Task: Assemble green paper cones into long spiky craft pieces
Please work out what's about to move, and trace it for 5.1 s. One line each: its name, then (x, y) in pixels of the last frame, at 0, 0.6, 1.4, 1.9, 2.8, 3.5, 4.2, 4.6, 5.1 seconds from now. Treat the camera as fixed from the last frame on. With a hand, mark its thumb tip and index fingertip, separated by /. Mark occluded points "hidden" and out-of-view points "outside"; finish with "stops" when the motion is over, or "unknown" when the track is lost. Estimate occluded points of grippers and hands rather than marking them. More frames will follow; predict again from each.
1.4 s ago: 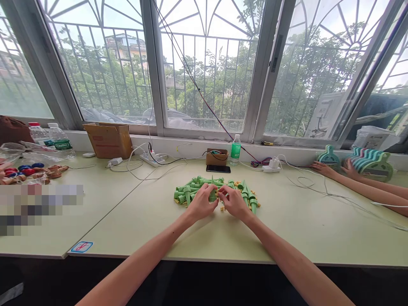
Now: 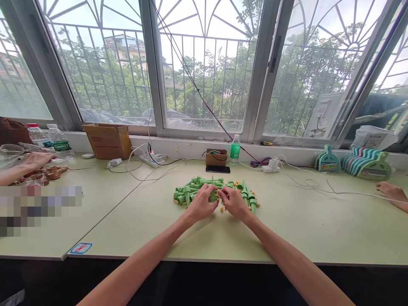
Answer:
right hand: (219, 191)/(220, 199) (220, 192)/(218, 196) (219, 192)/(218, 197) (219, 190)/(221, 199) (218, 191)/(225, 202) (218, 189)/(225, 204) (219, 188)/(226, 207) (217, 190)/(222, 200) (217, 190)/(226, 202)

